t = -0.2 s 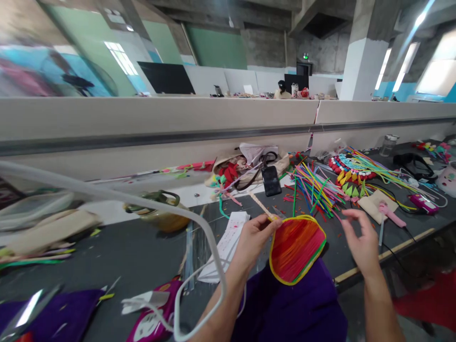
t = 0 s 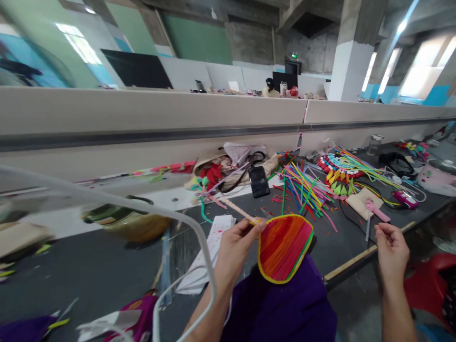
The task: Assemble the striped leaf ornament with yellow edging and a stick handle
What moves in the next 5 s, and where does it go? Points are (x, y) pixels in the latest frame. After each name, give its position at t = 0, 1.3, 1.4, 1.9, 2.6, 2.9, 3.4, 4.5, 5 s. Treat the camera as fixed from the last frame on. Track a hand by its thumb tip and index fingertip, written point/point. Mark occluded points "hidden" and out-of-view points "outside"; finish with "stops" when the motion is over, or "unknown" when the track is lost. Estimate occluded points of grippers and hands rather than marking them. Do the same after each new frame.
pink hot glue gun: (376, 211) (390, 201) (396, 200) (326, 247) (313, 249) (313, 250) (311, 252) (310, 254) (307, 255)
left hand: (268, 224)/(267, 223) (255, 242)/(254, 241) (255, 242)/(254, 241) (253, 246)/(252, 245) (253, 251)/(253, 250) stops
right hand: (379, 229)/(379, 227) (386, 209)/(389, 203) (384, 209)/(386, 207) (314, 257)/(313, 250) (302, 260)/(301, 244) (301, 262)/(301, 248) (299, 264)/(299, 251) (298, 264)/(298, 250) (294, 266)/(294, 255)

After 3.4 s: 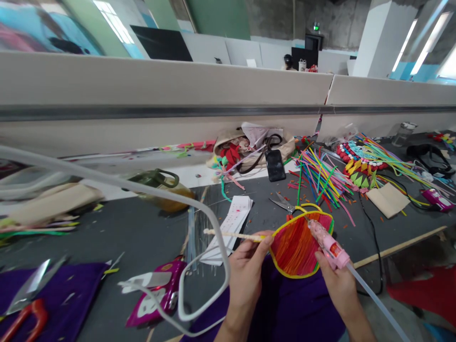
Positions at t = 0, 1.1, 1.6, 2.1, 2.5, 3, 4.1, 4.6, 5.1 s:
pink hot glue gun: (328, 244) (327, 247) (325, 248) (322, 252) (321, 252) (318, 255) (313, 261) stops
right hand: (316, 254)/(315, 240) (315, 255)/(314, 240) (312, 258)/(310, 244) (310, 262)/(308, 254) (309, 263)/(307, 254) (308, 267)/(307, 258) (304, 270)/(302, 265) stops

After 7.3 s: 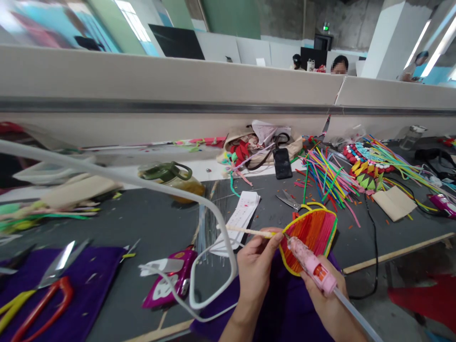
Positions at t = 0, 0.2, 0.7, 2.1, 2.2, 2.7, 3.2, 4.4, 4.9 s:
pink hot glue gun: (311, 265) (314, 263) (319, 258) (336, 247) (337, 245) (340, 243) (343, 242) (346, 240) (348, 240)
right hand: (305, 273)/(303, 275) (306, 271)/(304, 267) (310, 267)/(309, 264) (323, 257)/(321, 251) (325, 256)/(322, 251) (328, 253)/(324, 249) (330, 250)/(328, 243) (334, 248)/(331, 243) (336, 246)/(331, 243)

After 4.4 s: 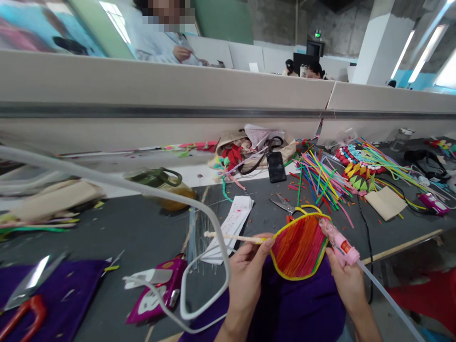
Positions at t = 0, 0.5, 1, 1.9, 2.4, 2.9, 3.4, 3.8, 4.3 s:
striped leaf ornament with yellow edging and stick handle: (299, 247) (298, 247) (295, 242) (291, 240) (291, 242) (291, 244) stops
pink hot glue gun: (339, 241) (341, 241) (362, 234) (390, 203) (390, 209) stops
left hand: (272, 240)/(270, 238) (272, 239)/(270, 237) (265, 234)/(263, 231) (262, 228)/(261, 226) (267, 229)/(267, 227) (268, 229)/(270, 229) stops
right hand: (327, 250)/(325, 245) (329, 248)/(325, 245) (348, 241)/(342, 238) (396, 205)/(393, 200) (314, 218)/(296, 208) (310, 216)/(298, 216) (308, 216)/(296, 216) (301, 220)/(288, 222) (301, 221)/(288, 224)

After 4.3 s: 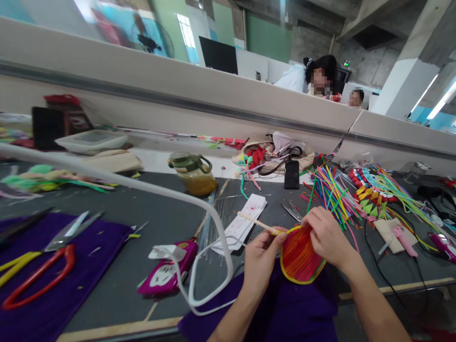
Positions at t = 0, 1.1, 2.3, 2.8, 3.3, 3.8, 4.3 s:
right hand: (315, 231)/(303, 232) (307, 235)/(294, 234) (326, 228)/(315, 228) (326, 227)/(314, 228) (325, 228)/(314, 229) (323, 228)/(309, 228) (319, 228)/(305, 227)

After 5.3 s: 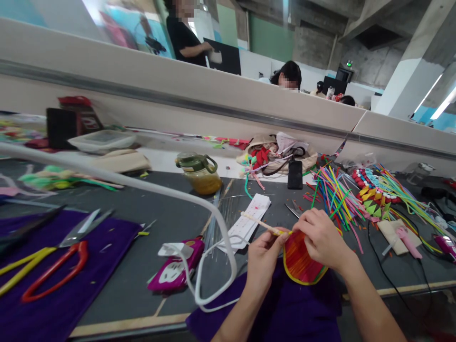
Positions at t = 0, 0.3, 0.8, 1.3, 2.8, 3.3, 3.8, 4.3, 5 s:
striped leaf ornament with yellow edging and stick handle: (305, 256) (305, 257) (302, 260) (306, 260) (312, 273) (311, 270) (312, 273) (310, 269) (320, 232)
left hand: (289, 235)/(289, 234) (289, 235)/(289, 234) (288, 236)/(287, 235) (288, 236)/(286, 232) (283, 231)/(283, 230) (286, 235)/(286, 237) (292, 237)/(292, 235) (288, 239)/(289, 236) (287, 214)/(283, 213)
right hand: (308, 235)/(295, 236) (305, 236)/(293, 236) (300, 238)/(290, 239) (296, 238)/(290, 237) (290, 232)/(281, 234) (295, 234)/(285, 237) (296, 238)/(290, 240) (291, 238)/(287, 238) (302, 263)/(289, 248)

